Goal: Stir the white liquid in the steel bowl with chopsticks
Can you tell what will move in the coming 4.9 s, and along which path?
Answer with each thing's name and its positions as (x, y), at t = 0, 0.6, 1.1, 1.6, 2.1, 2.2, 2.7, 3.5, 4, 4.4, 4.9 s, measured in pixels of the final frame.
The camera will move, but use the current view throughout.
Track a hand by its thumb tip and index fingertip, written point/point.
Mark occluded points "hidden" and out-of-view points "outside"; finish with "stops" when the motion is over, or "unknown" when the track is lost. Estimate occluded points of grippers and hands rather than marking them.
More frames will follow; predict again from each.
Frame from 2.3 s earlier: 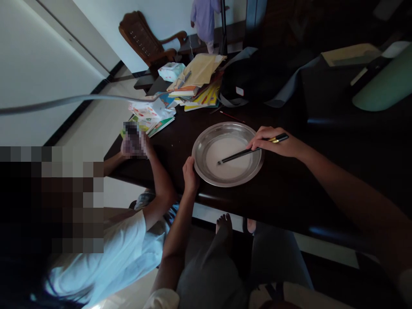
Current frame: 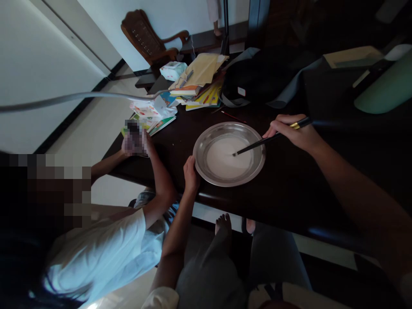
pair of black chopsticks with gold bands: (272, 137) (260, 148) (259, 143) (267, 138) (271, 141) (261, 147) (258, 142) (258, 144) (264, 138) (263, 138) (271, 136)
right hand: (264, 125)/(267, 139) (258, 137)/(260, 149) (257, 137)/(258, 146) (262, 129)/(263, 141) (264, 126)/(268, 141) (258, 135)/(261, 146) (257, 138)/(256, 144) (257, 139)/(256, 146) (261, 130)/(260, 140) (260, 132)/(259, 140) (266, 124)/(266, 138)

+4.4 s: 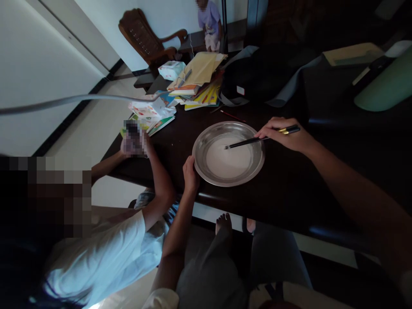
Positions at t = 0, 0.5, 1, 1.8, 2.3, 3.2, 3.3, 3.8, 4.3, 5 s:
pair of black chopsticks with gold bands: (263, 138) (270, 135) (269, 141) (266, 142) (257, 147) (253, 146) (261, 139) (266, 141) (259, 147) (264, 140)
right hand: (260, 131)/(258, 140) (265, 124)/(266, 138) (263, 127)/(266, 141) (261, 126)/(264, 142) (256, 135)/(259, 147) (252, 138)/(255, 147) (257, 130)/(259, 141) (261, 125)/(264, 141) (257, 133)/(260, 146) (258, 129)/(262, 142)

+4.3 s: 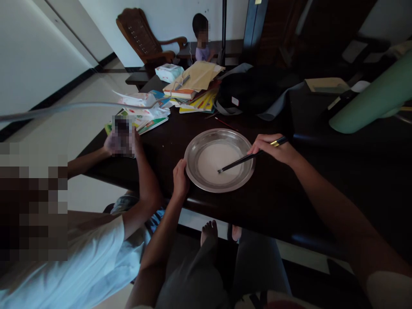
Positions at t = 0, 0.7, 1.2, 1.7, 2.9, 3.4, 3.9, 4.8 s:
pair of black chopsticks with gold bands: (252, 155) (257, 149) (256, 153) (247, 155) (250, 155) (247, 153) (255, 147) (259, 149)

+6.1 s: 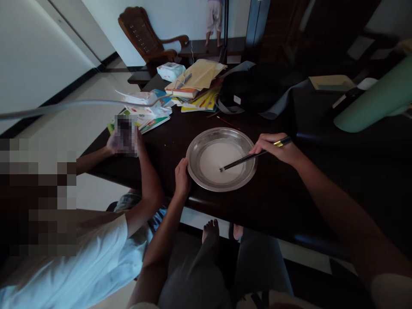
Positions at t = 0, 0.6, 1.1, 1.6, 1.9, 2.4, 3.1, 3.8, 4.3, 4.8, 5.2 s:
pair of black chopsticks with gold bands: (256, 154) (252, 149) (261, 147) (262, 150) (260, 145) (262, 148) (256, 146) (250, 151) (257, 146) (264, 146) (264, 146)
right hand: (253, 143)/(255, 154) (251, 143)/(252, 152) (256, 136)/(257, 149) (257, 137)/(259, 151) (256, 136)/(256, 148) (256, 137)/(258, 150) (253, 138)/(254, 147) (251, 144)/(251, 151) (254, 138)/(255, 149) (258, 133)/(260, 148) (258, 134)/(259, 148)

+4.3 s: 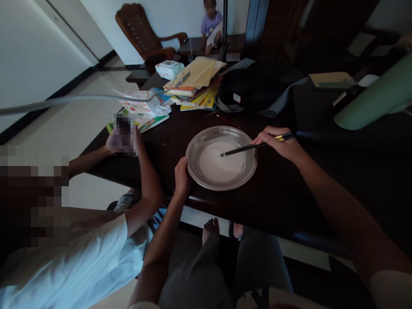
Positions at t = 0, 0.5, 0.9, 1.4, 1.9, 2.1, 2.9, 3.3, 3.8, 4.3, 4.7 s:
pair of black chopsticks with gold bands: (257, 145) (263, 145) (263, 145) (257, 151) (249, 153) (262, 144) (260, 145) (260, 146) (261, 148) (250, 153) (250, 155)

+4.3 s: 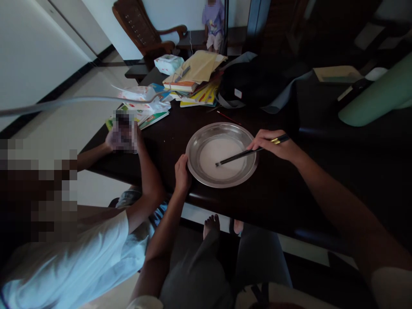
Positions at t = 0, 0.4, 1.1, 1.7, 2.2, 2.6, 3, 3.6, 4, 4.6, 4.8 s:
pair of black chopsticks with gold bands: (252, 150) (252, 152) (264, 144) (253, 146) (263, 140) (259, 141) (257, 141) (254, 149) (253, 149) (263, 142) (253, 150)
right hand: (254, 139)/(255, 149) (253, 139)/(255, 150) (260, 129)/(261, 145) (253, 137)/(254, 146) (260, 128)/(260, 141) (257, 132)/(257, 142) (256, 133)/(256, 143) (255, 136)/(256, 148) (254, 137)/(256, 148) (260, 129)/(261, 142) (253, 139)/(255, 149)

